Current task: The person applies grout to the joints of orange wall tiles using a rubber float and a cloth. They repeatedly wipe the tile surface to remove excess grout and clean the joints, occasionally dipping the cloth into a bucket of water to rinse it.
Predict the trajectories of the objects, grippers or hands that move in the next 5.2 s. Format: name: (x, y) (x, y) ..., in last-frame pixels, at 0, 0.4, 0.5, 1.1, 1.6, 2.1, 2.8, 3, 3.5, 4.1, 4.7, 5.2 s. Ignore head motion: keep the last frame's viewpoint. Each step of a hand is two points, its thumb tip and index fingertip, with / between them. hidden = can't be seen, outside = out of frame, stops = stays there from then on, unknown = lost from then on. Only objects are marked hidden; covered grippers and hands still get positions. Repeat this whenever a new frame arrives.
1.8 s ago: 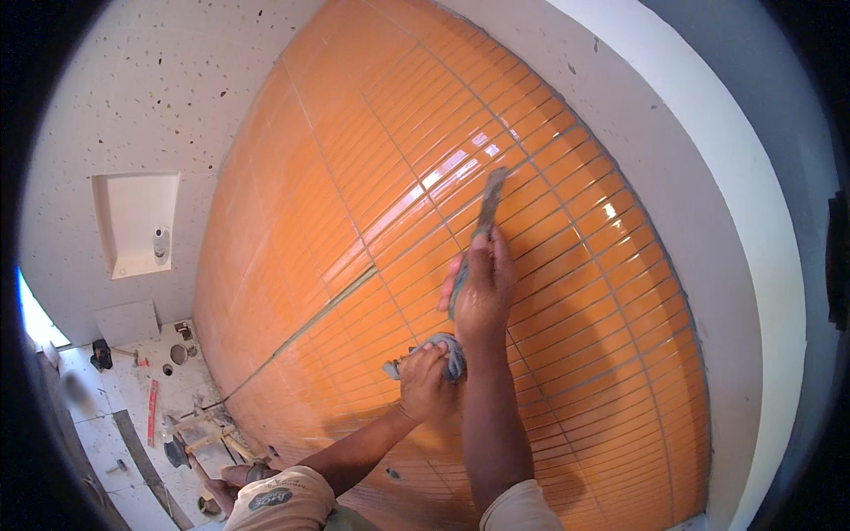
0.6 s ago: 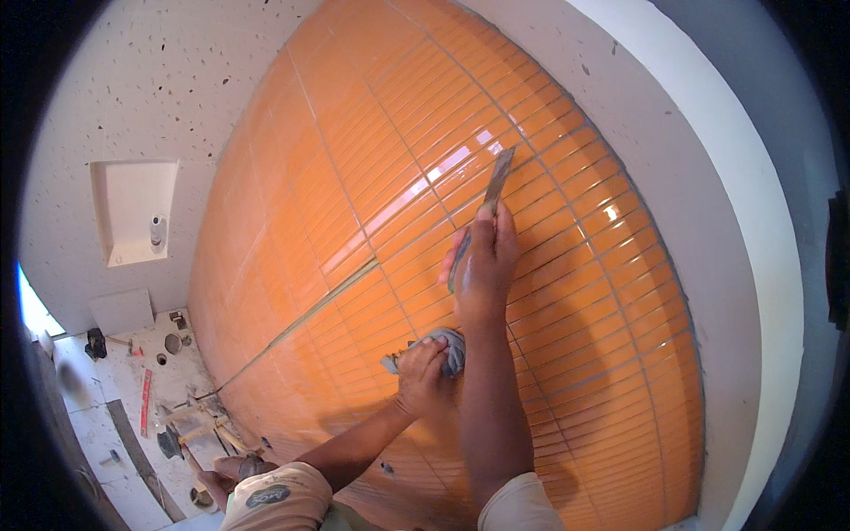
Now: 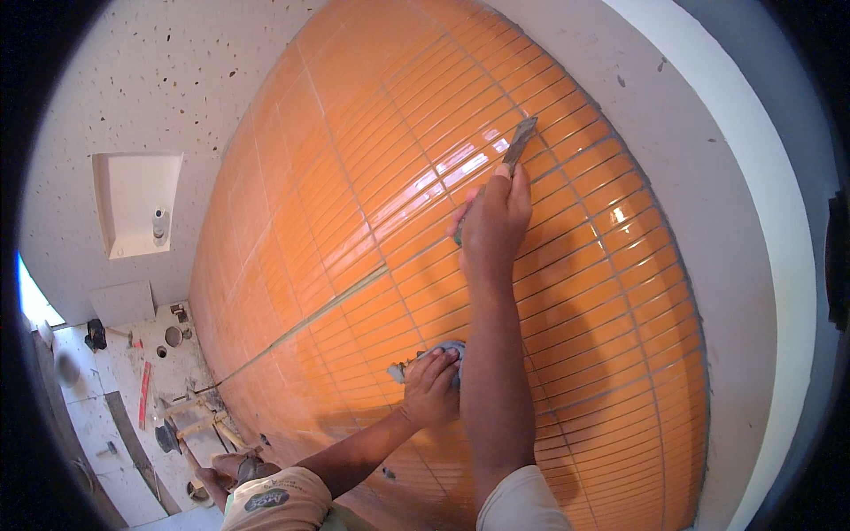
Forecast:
putty knife with green handle: (499, 179) (496, 259) (568, 293) (627, 399) (622, 397) (625, 397) (623, 395) (622, 389) (622, 390) (571, 295) (546, 299) (577, 314)
gray cloth rag: (434, 361) (447, 359) (445, 349) (527, 93) (355, 200) (471, 192) (476, 187) (429, 220) (524, 148) (386, 327) stops
left hand: (453, 382)/(456, 366) (449, 375)/(454, 360) (445, 361)/(445, 343) (525, 112)/(516, 102) (436, 141)/(411, 146) (505, 153)/(504, 136) (530, 142)/(534, 128) (468, 184)/(473, 175) (525, 166)/(526, 153) (435, 341)/(432, 326) (435, 342)/(434, 327) (435, 340)/(430, 321)
right hand: (505, 167)/(489, 161) (501, 256)/(488, 246) (565, 303)/(556, 283) (620, 414)/(624, 388) (614, 413)/(613, 388) (618, 413)/(619, 387) (609, 412)/(616, 389) (606, 407)/(614, 384) (608, 405)/(614, 385) (575, 297)/(570, 274) (546, 293)/(527, 295) (580, 311)/(567, 298)

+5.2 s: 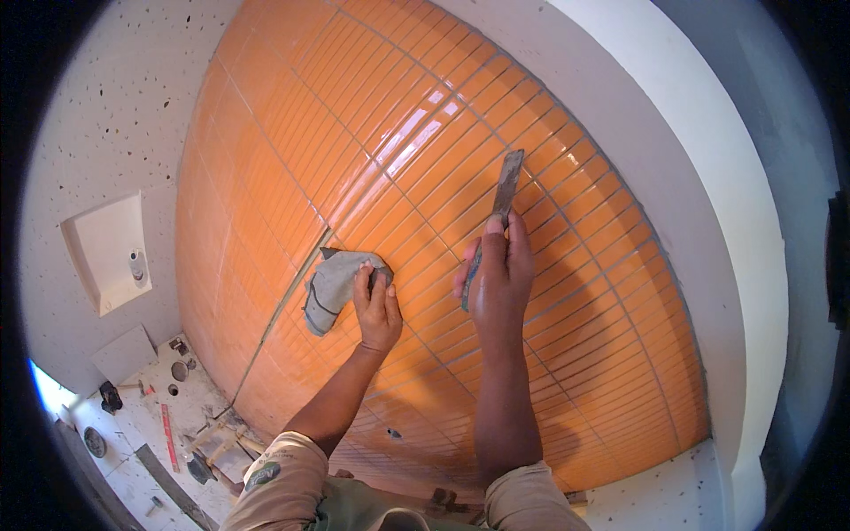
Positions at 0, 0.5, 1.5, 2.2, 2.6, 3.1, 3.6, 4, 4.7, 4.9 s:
putty knife with green handle: (495, 226) (451, 283) (517, 271) (472, 314) (548, 292) (511, 333) (536, 282) (517, 348) (598, 398) (611, 392)
gray cloth rag: (337, 283) (337, 284) (336, 284) (339, 284) (339, 284) (339, 286) (339, 286) (337, 290) (476, 264) (485, 273)
left hand: (388, 289)/(380, 273) (388, 290)/(380, 274) (386, 285)/(377, 270) (383, 286)/(374, 271) (382, 285)/(369, 268) (383, 284)/(371, 267) (382, 286)/(370, 270) (365, 266)/(362, 257) (504, 220)/(520, 197) (512, 237)/(525, 207)
right hand: (496, 221)/(484, 213) (459, 274)/(447, 277) (514, 268)/(500, 260) (476, 314)/(465, 307) (545, 300)/(544, 277) (517, 333)/(508, 313) (530, 282)/(529, 262) (517, 356)/(505, 338) (596, 407)/(592, 385) (573, 405)/(591, 382)

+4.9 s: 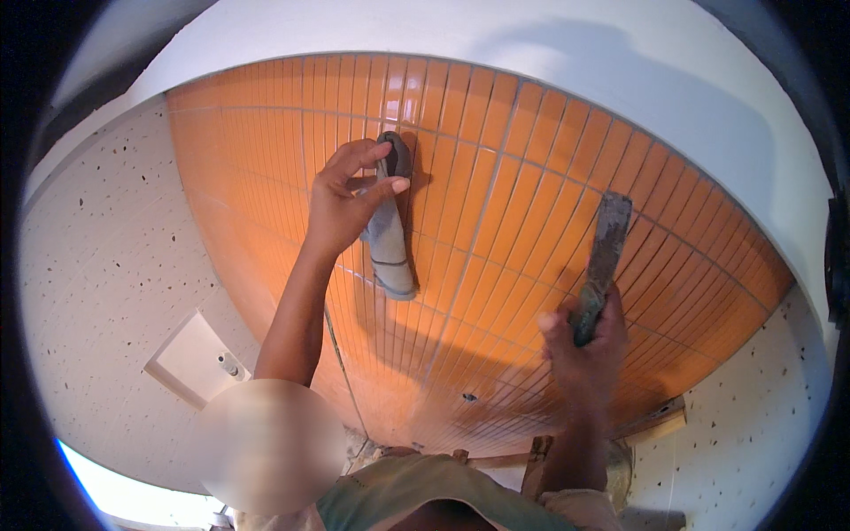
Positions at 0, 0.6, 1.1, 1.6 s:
putty knife with green handle: (598, 279) (501, 231) (521, 231) (519, 237)
gray cloth rag: (389, 223) (413, 317) (412, 311) (411, 353)
left hand: (393, 180)/(388, 150) (413, 260)/(424, 240) (366, 254)/(401, 247) (433, 292)/(459, 278)
right hand: (545, 312)/(569, 275) (447, 273)/(471, 260) (468, 276)/(491, 267) (484, 272)/(501, 264)

